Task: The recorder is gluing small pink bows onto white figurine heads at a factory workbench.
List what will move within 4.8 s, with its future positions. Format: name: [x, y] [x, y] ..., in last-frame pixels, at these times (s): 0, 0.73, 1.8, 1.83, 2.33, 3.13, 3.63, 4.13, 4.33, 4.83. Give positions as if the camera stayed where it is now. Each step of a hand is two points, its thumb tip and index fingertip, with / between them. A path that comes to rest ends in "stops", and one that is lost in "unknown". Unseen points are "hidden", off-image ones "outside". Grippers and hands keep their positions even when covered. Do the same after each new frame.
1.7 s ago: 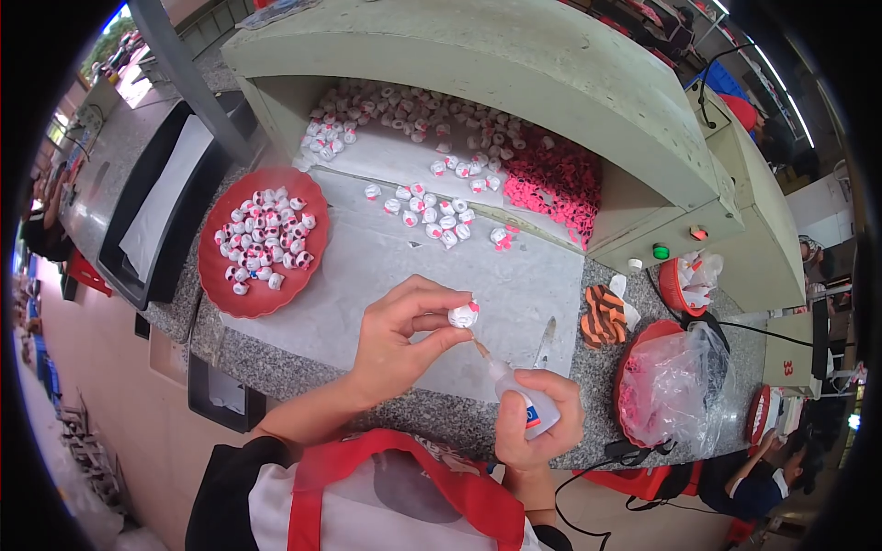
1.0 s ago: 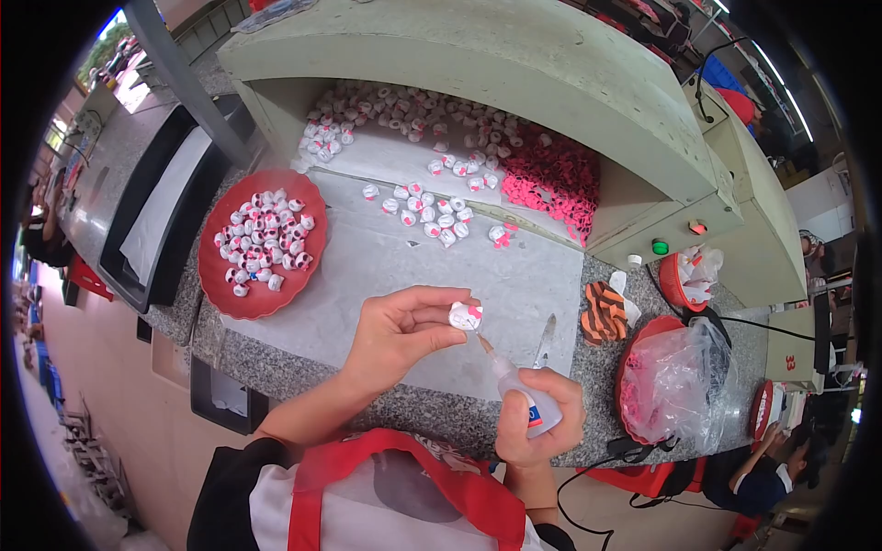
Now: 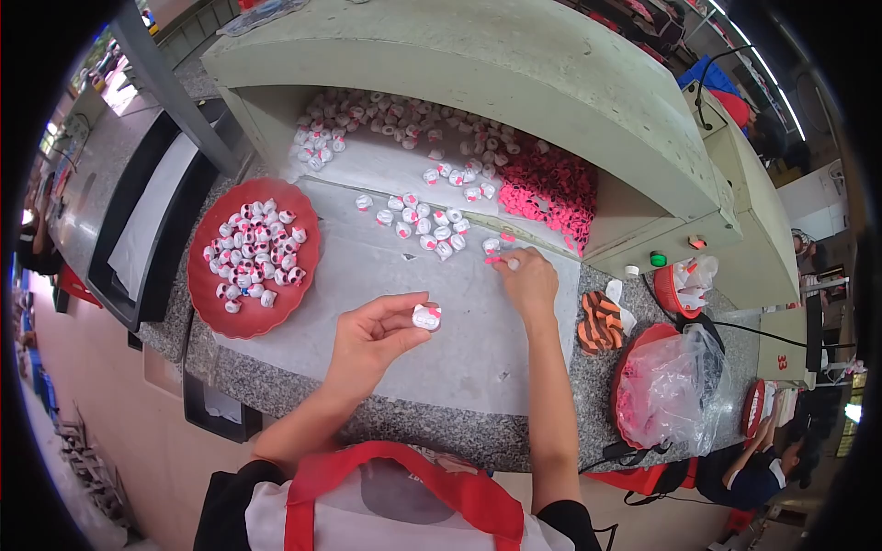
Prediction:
clear glue bottle: [513, 263] [524, 358] [518, 369] [521, 370] [423, 331] [549, 383] [535, 413] [522, 403] [514, 401] [523, 407]
white figurine head: [427, 317] [469, 334] [475, 345] [475, 349] [340, 298] hidden hidden hidden hidden hidden
white figurine head: [429, 242] [429, 242] [429, 242] [429, 242] [429, 242] [448, 302] [470, 328] stops
left hand: [422, 338]/[425, 297] [456, 348]/[471, 318] [457, 355]/[460, 318] [457, 361]/[461, 324] [336, 312]/[330, 291] [430, 291]/[456, 280] [466, 347]/[471, 308] [467, 336]/[463, 304] [461, 336]/[462, 303] [462, 343]/[462, 303]
right hand: [505, 263]/[512, 257] [479, 349]/[492, 338] [470, 360]/[490, 334] [470, 363]/[491, 336] [389, 334]/[401, 316] [537, 386]/[552, 352] [518, 407]/[547, 387] [505, 396]/[531, 375] [498, 395]/[518, 375] [504, 397]/[527, 380]

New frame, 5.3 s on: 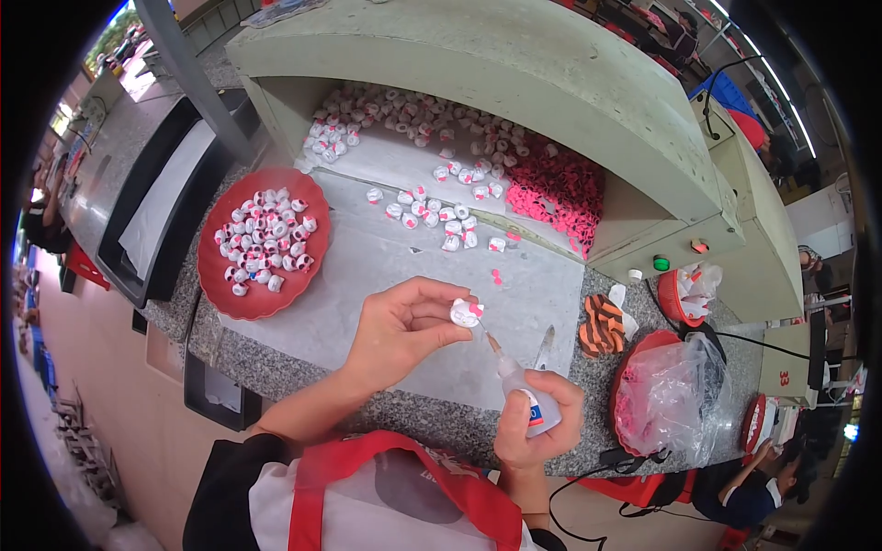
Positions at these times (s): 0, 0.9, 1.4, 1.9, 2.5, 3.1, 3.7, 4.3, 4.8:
clear glue bottle: [528, 399] [538, 308] [517, 349] [514, 345] [519, 359] [501, 345] [547, 339] [572, 352] [564, 332]
white figurine head: [466, 313] [447, 297] [464, 315] [466, 311] [476, 326] [443, 334] hidden hidden hidden
small pink and black bow: [496, 275] [488, 297] [470, 325] [473, 327] [478, 329] hidden hidden hidden hidden
left hand: [460, 332]/[462, 293] [447, 316]/[447, 285] [451, 331]/[465, 296] [459, 322]/[472, 297] [459, 330]/[466, 306] [439, 347]/[437, 321] [542, 193]/[552, 177] [568, 224]/[554, 219] [499, 240]/[500, 230]
right hand: [512, 390]/[537, 373] [499, 297]/[503, 294] [472, 327]/[484, 313] [472, 327]/[483, 308] [474, 341]/[495, 314] [457, 331]/[462, 321] [525, 318]/[532, 315] [557, 326]/[561, 326] [549, 312]/[564, 307]

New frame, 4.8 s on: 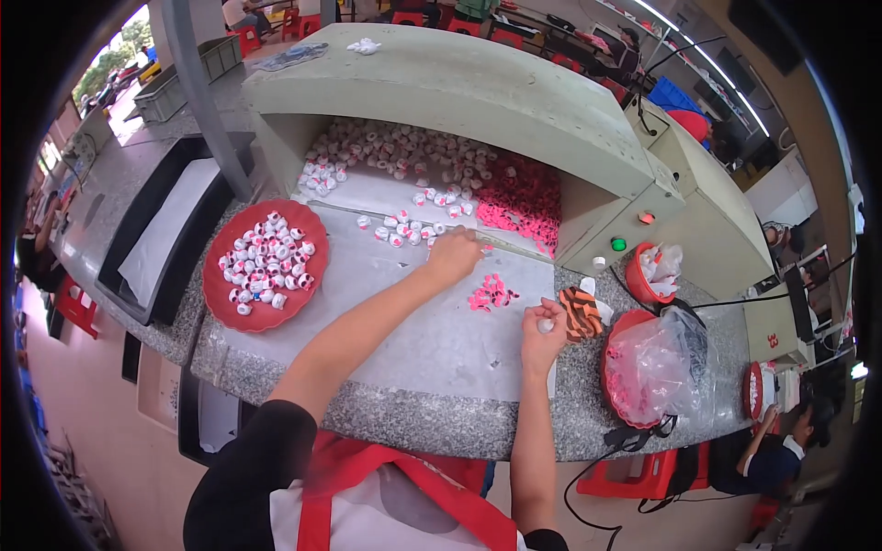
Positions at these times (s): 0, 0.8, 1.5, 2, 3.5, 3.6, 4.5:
clear glue bottle: [546, 325] [514, 299] [523, 313] [500, 361] [500, 362] [500, 362] [514, 318]
white figurine head: hidden [435, 285] [454, 301] [445, 299] stops
left hand: [476, 255]/[476, 246] [432, 297]/[438, 273] [452, 320]/[444, 300] [446, 319]/[441, 290] stops
right hand: [529, 309]/[542, 304] [506, 301]/[512, 283] [516, 323]/[528, 300] [489, 361]/[505, 338] [489, 356]/[500, 335] [489, 356]/[500, 335] [505, 312]/[507, 310]

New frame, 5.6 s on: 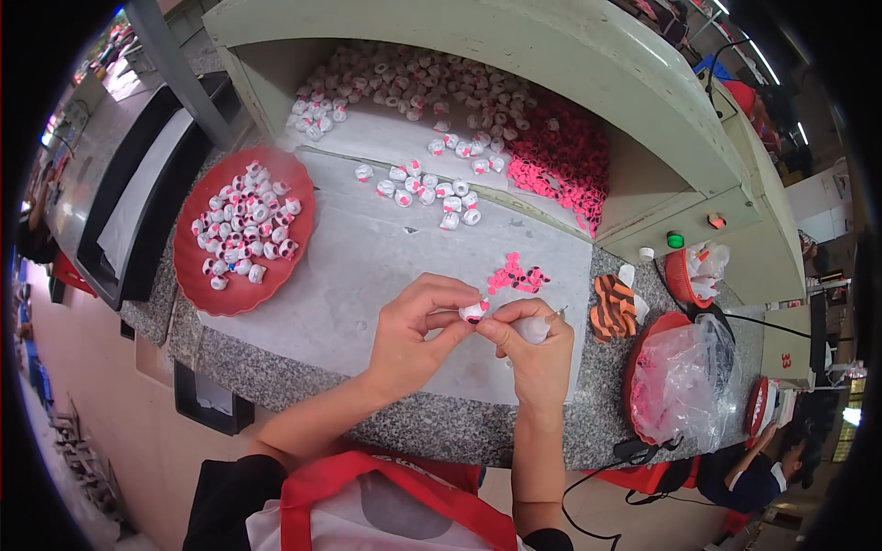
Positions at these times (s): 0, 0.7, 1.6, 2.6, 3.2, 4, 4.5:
clear glue bottle: [533, 329] [532, 334] [535, 340] hidden hidden hidden [168, 363]
white figurine head: [473, 311] [485, 319] [487, 326] hidden hidden hidden hidden
orange and black striped cloth: [612, 307] [612, 307] [612, 307] [612, 307] [535, 349] [599, 319] [599, 319]
red scalloped plate: [243, 231] [243, 231] [243, 231] [243, 231] [243, 231] [259, 217] [243, 209]
pile of decorated figurine heads: [245, 225] [245, 225] [245, 225] [245, 225] [245, 225] [263, 212] [230, 196]
left hand: [466, 327]/[475, 295] [472, 325]/[487, 302] [473, 334]/[479, 305] [529, 326]/[537, 323] [545, 366]/[542, 386] [258, 384]/[274, 378] [135, 361]/[139, 333]
right hand: [481, 323]/[499, 315] [486, 330]/[498, 315] [485, 335]/[500, 315] [576, 341]/[586, 323] [560, 366]/[557, 358] [327, 218]/[329, 227] [379, 205]/[362, 206]

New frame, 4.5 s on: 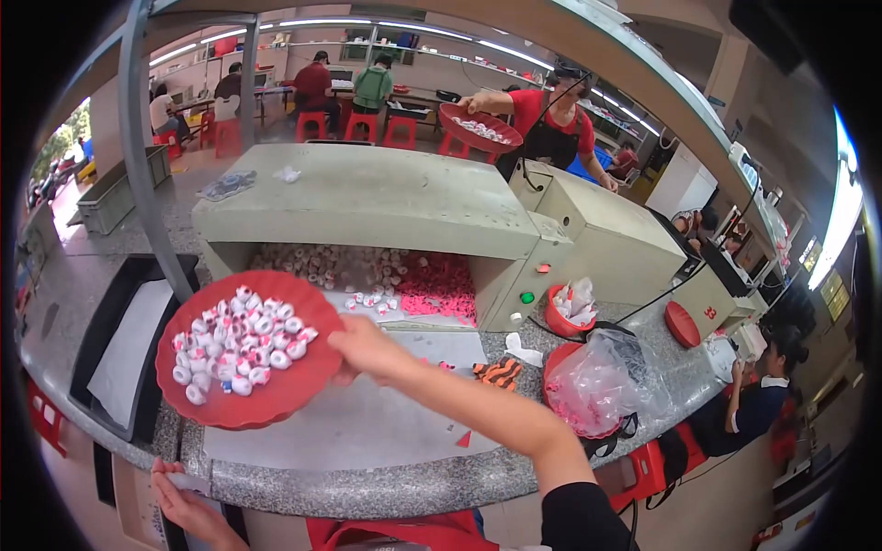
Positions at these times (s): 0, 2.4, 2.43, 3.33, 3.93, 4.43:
clear glue bottle: [186, 482] [396, 398] [406, 394] [460, 376] [437, 412] [434, 412]
red scalloped plate: [251, 350] [233, 404] stops
left hand: [157, 477]/[156, 458] [370, 359]/[376, 355] [376, 346]/[379, 340] [399, 387]/[395, 366] [394, 396]/[384, 373] [392, 396]/[383, 374]
right hand: [327, 339]/[317, 343] [384, 416]/[379, 401] [396, 407]/[392, 394] [453, 385]/[456, 369] [426, 415]/[434, 391] [421, 415]/[429, 391]

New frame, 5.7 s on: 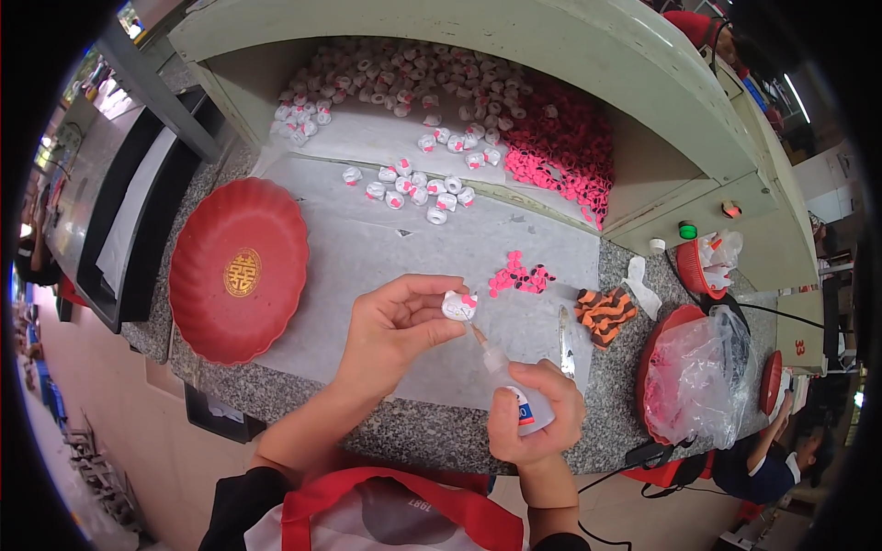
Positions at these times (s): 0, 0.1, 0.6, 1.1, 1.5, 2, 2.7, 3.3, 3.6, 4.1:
clear glue bottle: [521, 397] [524, 396] [522, 398] [525, 397] [558, 297] [558, 334] [541, 345] [538, 341] [543, 348] [459, 315]
white figurine head: [459, 306] [459, 305] [457, 302] [458, 304] [367, 267] [477, 302] [489, 319] [487, 314] [497, 334] [329, 276]
small pink and black bow: hidden hidden hidden hidden hidden [507, 312] hidden hidden [497, 327] hidden
left hand: [456, 330]/[456, 285] [456, 329]/[456, 283] [455, 327]/[455, 281] [457, 326]/[457, 280] [373, 287]/[372, 257] [474, 319]/[477, 287] [482, 332]/[495, 300] [476, 322]/[486, 296] [483, 350]/[488, 319] [327, 294]/[320, 268]
right hand: [501, 384]/[526, 361] [502, 384]/[529, 361] [498, 386]/[521, 363] [501, 385]/[525, 361] [537, 295]/[546, 286] [524, 314]/[526, 310] [495, 334]/[504, 310] [494, 334]/[503, 310] [493, 349]/[511, 320] [421, 320]/[437, 303]

